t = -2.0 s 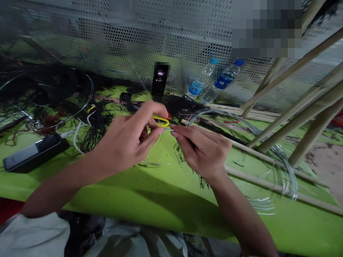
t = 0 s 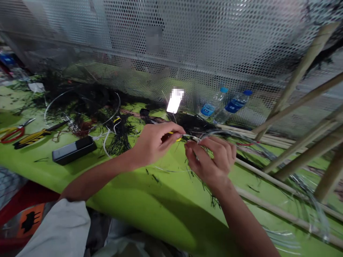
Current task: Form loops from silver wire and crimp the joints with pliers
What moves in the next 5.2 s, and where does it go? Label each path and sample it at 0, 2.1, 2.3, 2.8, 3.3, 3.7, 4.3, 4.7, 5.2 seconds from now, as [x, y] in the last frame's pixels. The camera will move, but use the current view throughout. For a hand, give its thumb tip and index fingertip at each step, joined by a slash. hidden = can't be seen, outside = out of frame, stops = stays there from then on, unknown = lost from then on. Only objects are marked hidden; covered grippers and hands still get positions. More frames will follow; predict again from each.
silver wire loop: [176, 151] [170, 167] [169, 168] [171, 163] [180, 159] stops
right hand: [190, 143]/[188, 141] [186, 148]/[186, 143] [183, 149]/[183, 144] [183, 152]/[185, 150] [186, 155]/[184, 157] [185, 153]/[184, 153] [188, 147]/[187, 146] [187, 152]/[183, 151] [186, 153]/[183, 151]

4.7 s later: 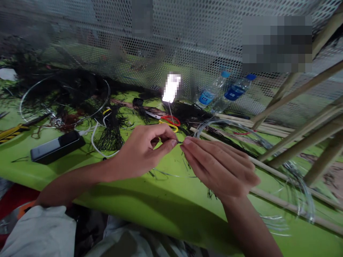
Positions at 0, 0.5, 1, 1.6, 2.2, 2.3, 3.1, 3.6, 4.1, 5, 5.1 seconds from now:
left hand: [175, 141]/[176, 146] [178, 144]/[175, 150] [179, 141]/[176, 144] [179, 144]/[172, 149] [184, 148]/[170, 150] [185, 150]/[170, 150] [180, 148]/[171, 150] [181, 154]/[174, 157] [179, 150]/[169, 154] [175, 149]/[165, 157] [176, 150]/[166, 157]
right hand: [185, 147]/[180, 147] [184, 147]/[180, 146] [181, 147]/[179, 150] [179, 150]/[178, 145] [179, 151]/[176, 154] [180, 151]/[176, 158] [182, 147]/[176, 147] [180, 147]/[184, 155] [183, 151]/[178, 150] [176, 153]/[171, 154] [177, 153]/[172, 157]

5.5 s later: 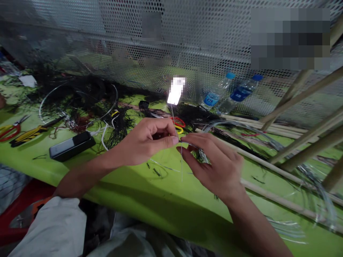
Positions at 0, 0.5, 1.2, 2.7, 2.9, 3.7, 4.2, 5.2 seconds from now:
silver wire loop: [177, 154] [181, 155] [179, 153] [171, 158] [174, 159] [179, 157] [180, 149] [186, 143]
left hand: [183, 140]/[172, 145] [183, 147]/[177, 152] [183, 141]/[176, 144] [168, 152]/[166, 152] [173, 149]/[171, 146] [184, 123]/[182, 132] [192, 129]/[180, 138] [187, 130]/[181, 138]
right hand: [184, 146]/[180, 143] [183, 146]/[185, 150] [196, 157]/[194, 147] [183, 254]/outside outside/[179, 249] [196, 133]/[191, 126] [188, 138]/[189, 133] [193, 130]/[194, 127]

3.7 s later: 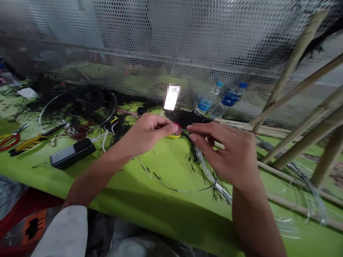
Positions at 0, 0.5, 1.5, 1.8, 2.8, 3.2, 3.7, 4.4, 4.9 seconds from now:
silver wire loop: [177, 158] [177, 151] [182, 145] [180, 146] [176, 148] [178, 148] [180, 142] [179, 146] [173, 148]
left hand: [180, 128]/[178, 136] [187, 133]/[177, 141] [182, 134]/[177, 142] [181, 135]/[173, 142] [179, 133]/[172, 140] [184, 136]/[172, 142] [178, 134]/[173, 141] [179, 136]/[172, 142] [175, 130]/[169, 137]
right hand: [191, 136]/[186, 130] [184, 141]/[184, 136] [188, 133]/[188, 131] [187, 138]/[179, 138] [184, 138]/[177, 134] [182, 140]/[179, 138] [182, 132]/[184, 132] [181, 138]/[182, 148] [178, 138]/[173, 134]

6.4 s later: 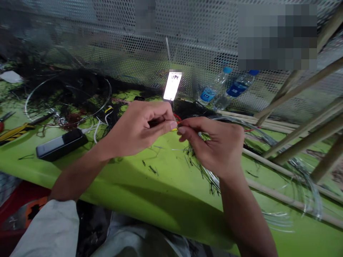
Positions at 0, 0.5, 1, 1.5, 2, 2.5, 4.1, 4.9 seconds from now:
silver wire loop: [174, 138] [171, 141] [177, 136] [174, 136] [173, 131] [174, 134] [119, 85] [157, 128]
left hand: [176, 124]/[168, 131] [174, 122]/[165, 131] [176, 123]/[169, 131] [177, 120]/[167, 129] [172, 119]/[166, 128] [176, 124]/[167, 131] [114, 60]/[114, 74] [159, 112]/[148, 125]
right hand: [178, 127]/[177, 131] [180, 128]/[172, 127] [178, 121]/[179, 128] [183, 125]/[177, 119] [178, 125]/[172, 124] [177, 126]/[177, 133] [167, 78]/[170, 79] [168, 121]/[159, 110]

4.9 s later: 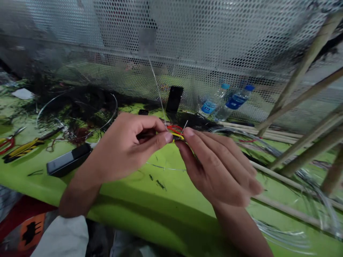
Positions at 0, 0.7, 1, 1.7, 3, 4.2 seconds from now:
silver wire loop: [171, 151] [175, 149] [170, 146] [175, 146] [172, 145] [171, 143]
left hand: [174, 137]/[163, 148] [175, 138]/[167, 145] [171, 129]/[163, 140] [178, 133]/[172, 139] [176, 132]/[168, 141] [172, 128]/[165, 138]
right hand: [180, 142]/[175, 137] [178, 140]/[181, 153] [179, 136]/[175, 133] [178, 132]/[181, 141] [177, 144]/[173, 138] [179, 134]/[175, 130]

